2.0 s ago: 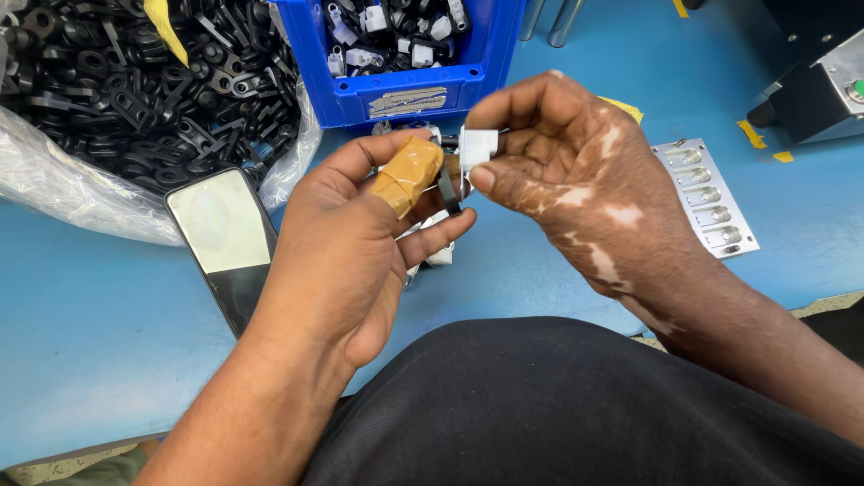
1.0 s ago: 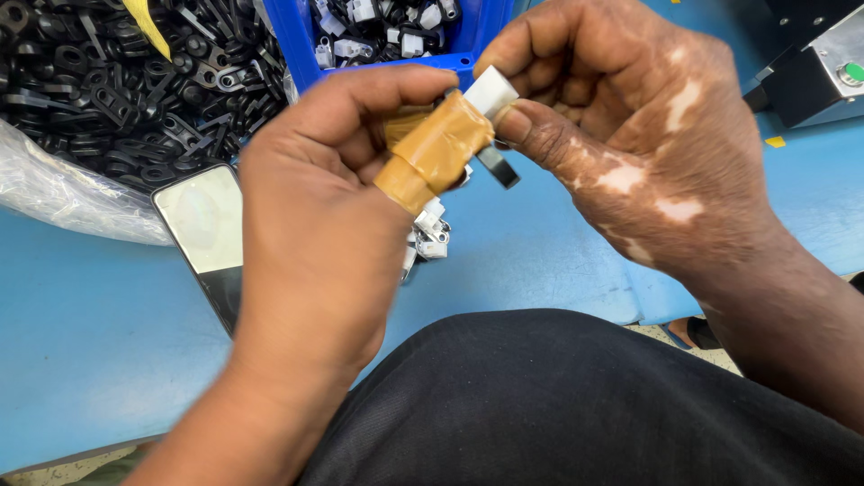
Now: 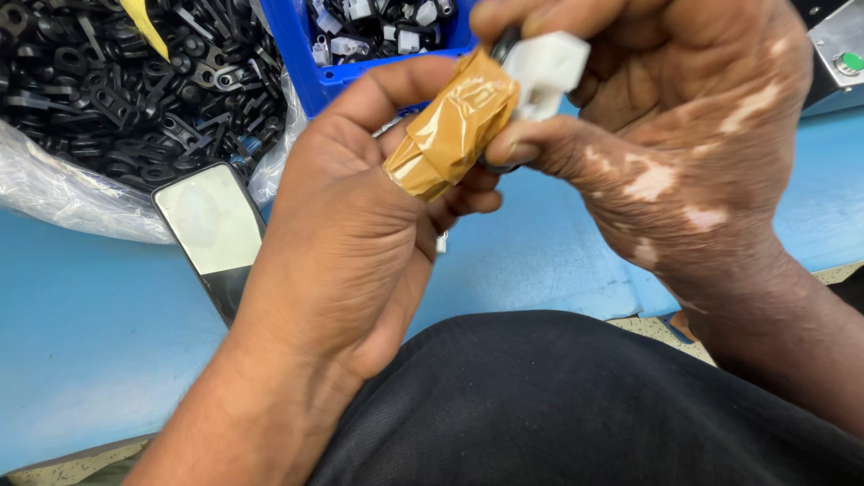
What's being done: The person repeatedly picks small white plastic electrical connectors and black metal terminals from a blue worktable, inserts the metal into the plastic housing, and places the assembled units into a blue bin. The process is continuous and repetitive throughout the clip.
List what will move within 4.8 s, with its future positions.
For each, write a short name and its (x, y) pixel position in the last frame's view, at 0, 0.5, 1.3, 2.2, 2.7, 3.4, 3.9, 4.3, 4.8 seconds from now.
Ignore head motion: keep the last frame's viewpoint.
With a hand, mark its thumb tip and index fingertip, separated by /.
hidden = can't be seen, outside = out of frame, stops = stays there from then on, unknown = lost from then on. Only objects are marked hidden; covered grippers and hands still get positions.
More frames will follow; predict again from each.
black smartphone: (219, 247) (219, 247) (219, 247) (219, 247) (219, 247) (219, 247) (219, 247) (227, 239) (56, 121)
white plastic connector: (544, 70) (468, 49) (517, 51) (509, 68) (524, 81) (514, 106) (508, 97) (491, 70) (552, 38)
black oval cap: (505, 94) (431, 112) (440, 63) (493, 15) (536, 28) (516, 67) (512, 64) (486, 41) (546, 16)
left hand: (481, 125)/(468, 64) (403, 89)/(373, 42) (382, 89)/(381, 31) (467, 22)/outside (453, 27)/outside (463, 131)/(454, 86) (301, 237)/(247, 172) (303, 249)/(155, 215) (193, 141)/outside
right hand: (499, 110)/(535, 8) (472, 111)/(481, 27) (480, 93)/(482, 63) (492, 95)/(547, 20) (477, 154)/outside (460, 177)/outside (457, 154)/outside (440, 111)/outside (500, 67)/outside

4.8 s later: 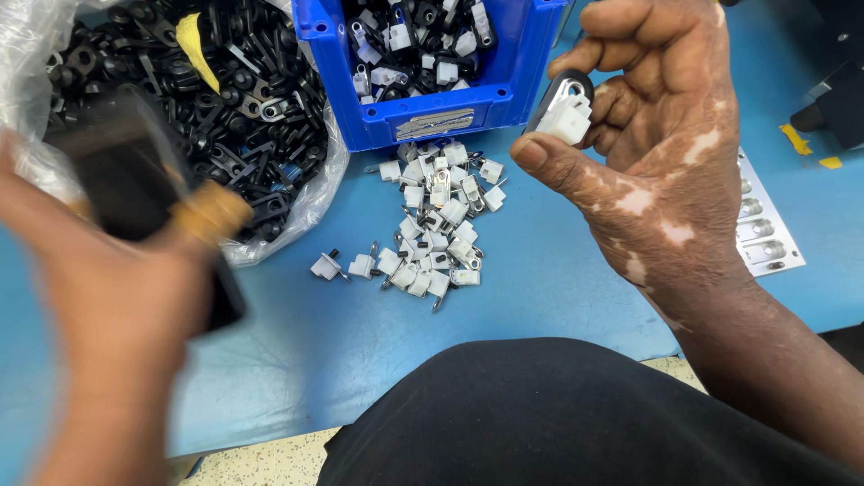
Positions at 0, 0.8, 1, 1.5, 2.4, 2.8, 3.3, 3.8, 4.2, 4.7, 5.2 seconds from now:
white plastic connector: (564, 116) (573, 94) (555, 107) (435, 204) hidden hidden hidden hidden hidden hidden hidden
black oval cap: (559, 97) (564, 73) (538, 82) (415, 178) hidden hidden hidden hidden hidden hidden hidden
white plastic connector: hidden hidden hidden hidden hidden (393, 181) (461, 177) (467, 200) (496, 132) (524, 156) (555, 122)
black oval cap: hidden hidden hidden hidden (325, 257) (359, 257) (432, 230) (427, 193) (480, 188) (485, 210) (502, 150)
left hand: (243, 194)/(45, 137) (318, 11)/outside outside (339, 169)/(383, 184) (301, 272)/(317, 230) (330, 260)/(345, 233) (401, 223)/(415, 203) (402, 207)/(432, 200) (483, 171)/(466, 98) (500, 116)/(477, 68) (438, 186)/(437, 159)
right hand: (517, 140)/(595, 17) (539, 123)/(612, 10) (522, 145)/(586, 12) (383, 255)/(428, 92) (372, 298)/(357, 258) (397, 203)/(395, 180) (460, 193)/(455, 153) (474, 215)/(467, 179) (498, 179)/(503, 112) (495, 207)/(546, 130) (524, 177)/(558, 105)

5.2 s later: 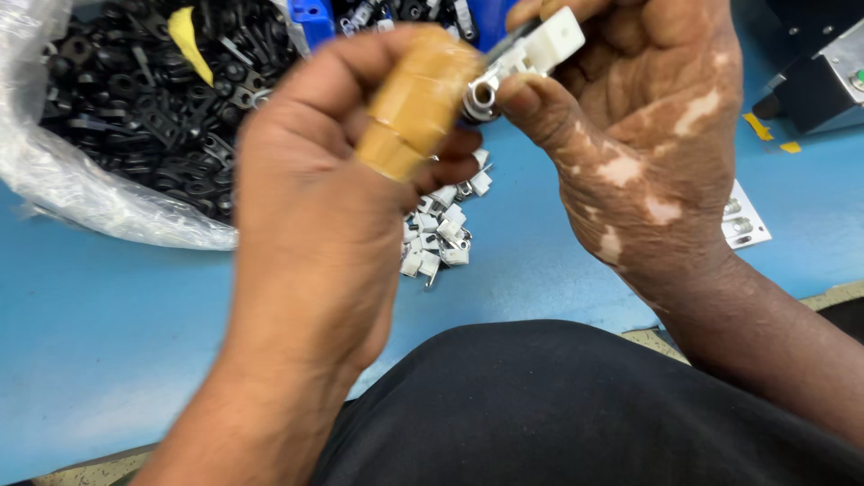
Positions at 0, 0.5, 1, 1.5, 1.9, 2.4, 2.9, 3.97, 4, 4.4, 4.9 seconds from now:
white plastic connector: (543, 45) (538, 71) (510, 86) (505, 100) (468, 163) hidden hidden hidden hidden hidden hidden
black oval cap: (489, 78) (485, 46) (482, 11) (491, 68) (438, 158) hidden hidden hidden hidden hidden hidden
white plastic connector: hidden hidden hidden hidden (357, 238) (376, 194) (409, 118) (491, 94) (489, 93) (534, 67) (542, 107)
black oval cap: hidden hidden hidden hidden hidden hidden (363, 172) (462, 137) (460, 138) (509, 140) (506, 177)
left hand: (424, 130)/(423, 105) (435, 62)/outside (481, 53)/outside (409, 144)/(427, 42) (346, 174)/(347, 170) (241, 221)/(247, 194) (324, 160)/(353, 141) (417, 132)/(429, 71) (415, 136)/(429, 87) (472, 158)/(475, 86) (508, 96)/(511, 64)
right hand: (512, 102)/(545, 30) (478, 80)/(488, 60) (479, 119)/(517, 55) (469, 154)/(532, 65) (462, 185)/(453, 115) (364, 264)/(341, 235) (431, 134)/(409, 102) (486, 137)/(497, 48) (487, 143)/(498, 48) (537, 110)/(548, 79) (532, 152)/(559, 87)

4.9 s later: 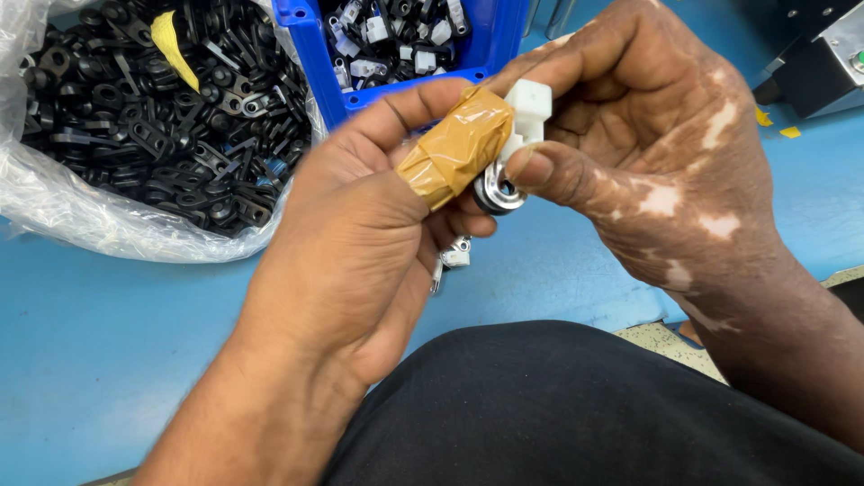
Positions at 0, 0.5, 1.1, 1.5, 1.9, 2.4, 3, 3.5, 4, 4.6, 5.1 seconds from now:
white plastic connector: (527, 112) (549, 43) (533, 54) (488, 75) (473, 94) (462, 117) (435, 128) (450, 127) outside hidden hidden
black oval cap: (494, 182) (497, 75) (456, 69) (426, 65) (445, 26) (445, 73) (419, 85) (424, 101) outside hidden hidden
white plastic connector: (296, 255) (296, 255) (296, 255) (296, 255) (296, 255) (296, 255) (296, 255) (296, 255) (296, 255) (386, 169) (521, 133)
black oval cap: hidden hidden hidden hidden hidden hidden hidden hidden hidden (258, 172) (483, 177)
left hand: (493, 100)/(496, 67) (412, 107)/(416, 93) (410, 108)/(386, 56) (380, 107)/(354, 47) (445, 64)/outside (359, 124)/(339, 74) (347, 154)/(359, 107) (308, 197)/(356, 155) (230, 217)/(246, 181) (249, 180)/(236, 148) (438, 166)/(466, 152)
right hand: (519, 157)/(545, 90) (518, 104)/(552, 21) (470, 116)/(479, 103) (446, 111)/(452, 64) (410, 168)/(461, 35) (372, 184)/(461, 82) (362, 214)/(423, 94) (354, 202)/(409, 86) (333, 244)/(332, 188) (393, 213)/(378, 175) (511, 164)/(503, 124)

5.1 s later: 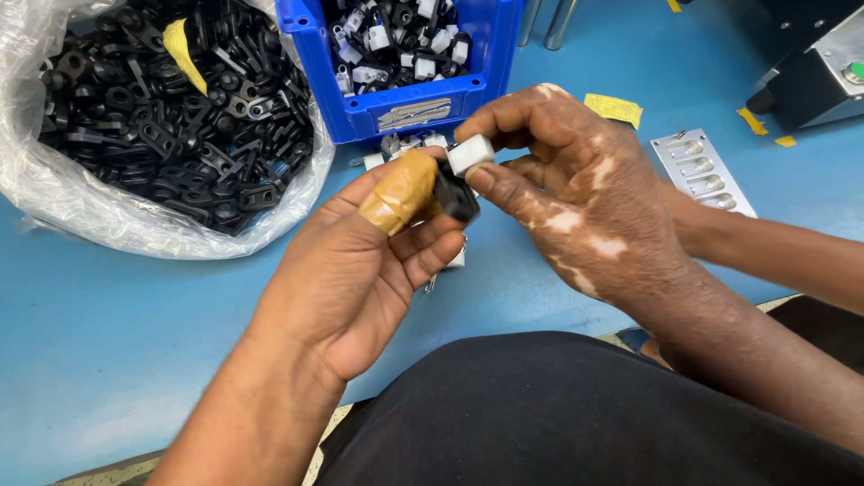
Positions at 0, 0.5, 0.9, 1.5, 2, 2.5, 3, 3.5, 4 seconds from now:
white plastic connector: (470, 155) (504, 104) (529, 92) (518, 87) (503, 92) (520, 72) (506, 122) (478, 118) (468, 137)
black oval cap: (454, 193) (518, 171) (504, 121) (478, 156) (459, 138) (458, 113) (457, 88) (460, 83) (474, 77)
left hand: (409, 183)/(437, 169) (479, 155)/(465, 107) (517, 137)/(514, 38) (469, 103)/(446, 47) (420, 126)/(411, 89) (418, 127)/(387, 43) (438, 84)/(411, 20) (421, 99)/(415, 57) (447, 80)/(431, 34)
right hand: (477, 181)/(469, 143) (518, 139)/(503, 93) (524, 101)/(508, 71) (503, 150)/(538, 62) (467, 129)/(521, 71) (459, 117)/(494, 77) (454, 131)/(469, 84) (470, 171)/(512, 92) (446, 172)/(486, 91)

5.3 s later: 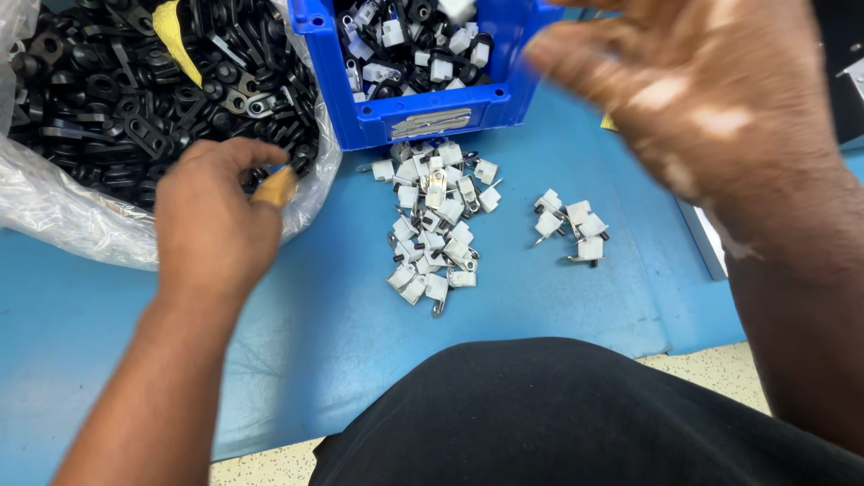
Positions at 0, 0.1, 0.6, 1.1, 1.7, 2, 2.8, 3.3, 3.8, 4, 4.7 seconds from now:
white plastic connector: hidden hidden hidden hidden hidden hidden hidden hidden (509, 200) (510, 207) (465, 191)
black oval cap: hidden hidden hidden hidden (411, 323) hidden hidden (356, 231) (346, 227) (378, 224) (410, 172)
pile of white connectors: (435, 223) (435, 223) (413, 226) (421, 239) (422, 249) (418, 245) (432, 247) (434, 255) stops
small cluster of white connectors: (571, 227) (571, 227) (463, 214) hidden hidden hidden hidden hidden hidden hidden hidden
left hand: (296, 192)/(290, 162) (268, 208)/(275, 172) (308, 204)/(283, 170) (383, 233)/(375, 189) (420, 340)/(438, 298) (403, 286)/(409, 235) (391, 221)/(400, 173) (330, 234)/(357, 188) (324, 218)/(324, 198) (348, 211)/(370, 203) (398, 211)/(435, 196)
right hand: (555, 71)/(575, 16) (600, 26)/outside (459, 175)/(474, 152) (437, 191)/(430, 173) (459, 322)/(459, 206) (462, 283)/(458, 190) (464, 288)/(475, 190) (461, 212)/(463, 173) (495, 214)/(496, 188) (498, 207)/(492, 188) (476, 209)/(486, 171)

